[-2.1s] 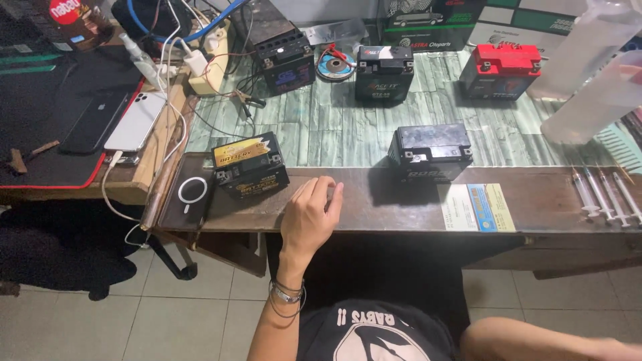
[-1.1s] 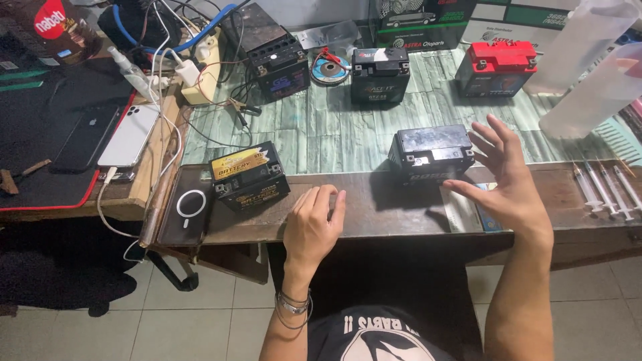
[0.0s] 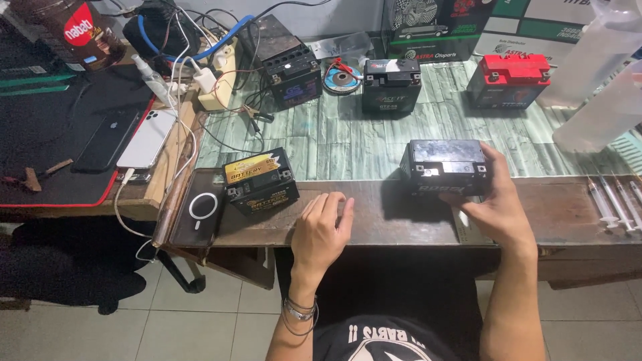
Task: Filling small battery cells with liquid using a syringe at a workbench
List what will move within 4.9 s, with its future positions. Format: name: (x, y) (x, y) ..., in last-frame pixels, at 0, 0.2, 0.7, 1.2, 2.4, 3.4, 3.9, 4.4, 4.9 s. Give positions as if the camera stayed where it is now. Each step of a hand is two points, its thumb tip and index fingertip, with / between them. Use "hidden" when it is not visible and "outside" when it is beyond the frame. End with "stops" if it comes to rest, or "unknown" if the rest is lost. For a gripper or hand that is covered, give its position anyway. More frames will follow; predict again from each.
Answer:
black Rossi battery: (446, 167) (446, 168) (445, 167) (444, 167) (358, 148) stops
black GS battery with purple lettering: (293, 79) (293, 79) (293, 79) (293, 79) (293, 79) (290, 77) (288, 68) (367, 97) (475, 138)
left hand: (351, 203)/(344, 206) (351, 202)/(345, 206) (350, 203)/(344, 207) (351, 202)/(345, 207) (351, 201)/(345, 201) (345, 196)/(338, 202) (340, 194)/(335, 199) (344, 199)/(339, 205) (347, 201)/(344, 209)
right hand: (445, 198)/(474, 142) (445, 198)/(473, 141) (447, 200)/(471, 142) (446, 196)/(480, 136) (372, 171)/(363, 104) (303, 95)/(287, 60) (305, 81)/(291, 52) unknown

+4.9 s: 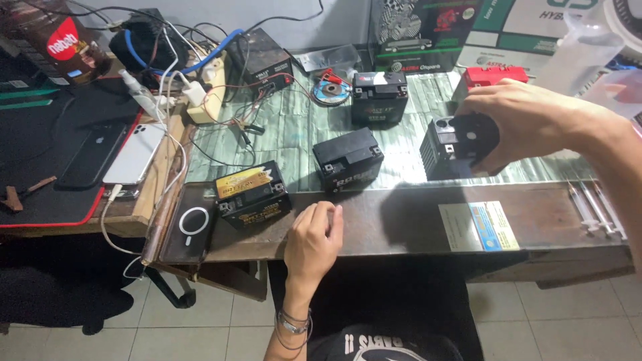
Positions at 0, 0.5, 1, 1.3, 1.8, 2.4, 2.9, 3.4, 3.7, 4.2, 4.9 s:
black Rossi battery: (348, 159) (348, 159) (348, 159) (348, 159) (348, 159) (342, 162) (320, 145) (292, 112) (280, 100) stops
black GS battery with purple lettering: (459, 145) (496, 126) (503, 129) (501, 129) (510, 125) stops
right hand: (474, 180)/(464, 124) (507, 151)/(499, 109) (514, 153)/(503, 106) (515, 153)/(502, 106) (421, 167)/(407, 113) (357, 184)/(331, 126) (335, 168)/(310, 112) (306, 133)/(283, 90) (294, 119)/(270, 77) (333, 72)/(342, 56) (326, 70)/(337, 71)

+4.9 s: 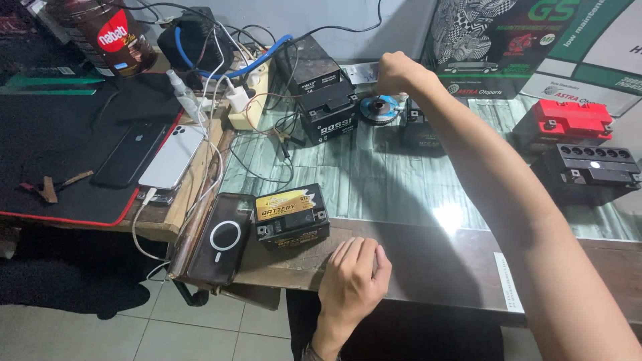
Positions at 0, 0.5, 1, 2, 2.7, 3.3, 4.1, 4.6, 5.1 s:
black alligator clip: (288, 142) (288, 142) (288, 142) (288, 142) (288, 142) (288, 142) (281, 147) (278, 150) (252, 137)
right hand: (379, 86)/(391, 88) (378, 109)/(383, 84) (384, 104)/(389, 88) (396, 87)/(379, 80) (390, 89)/(378, 88) (319, 117)/(304, 104) (296, 144)/(275, 152) (292, 153)/(270, 159) (268, 161)/(246, 129)

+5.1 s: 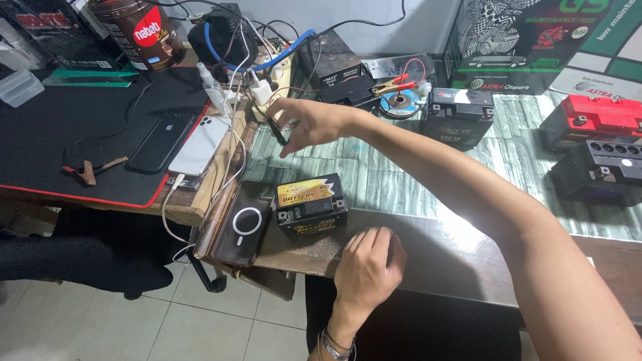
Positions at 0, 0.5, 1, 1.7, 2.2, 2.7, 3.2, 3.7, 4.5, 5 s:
red alligator clip: (393, 85) (393, 85) (393, 85) (393, 85) (393, 85) (396, 82) (396, 77) (379, 79) (374, 78) (379, 71)
black alligator clip: (275, 128) (313, 81) (334, 83) (332, 87) stops
right hand: (289, 151)/(269, 121) (313, 96)/(305, 66) (331, 83)/(331, 61) (327, 87)/(329, 68) (363, 73)/(364, 54) (405, 97)/(398, 78) (405, 85)/(396, 71) (385, 55)/(388, 62) (380, 66)/(359, 66) (399, 81)/(390, 52)

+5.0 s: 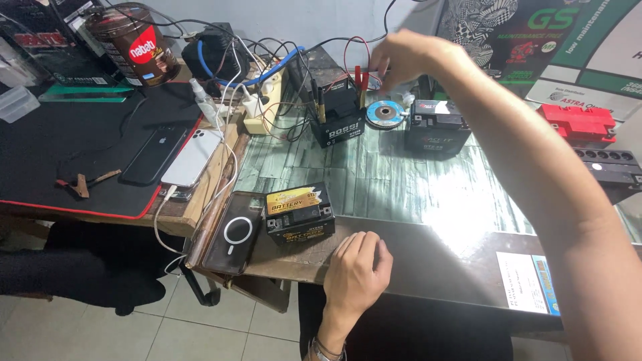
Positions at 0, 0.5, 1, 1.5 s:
right hand: (380, 93)/(372, 67) (374, 71)/(371, 68) (367, 63)/(362, 61) (365, 87)/(361, 82)

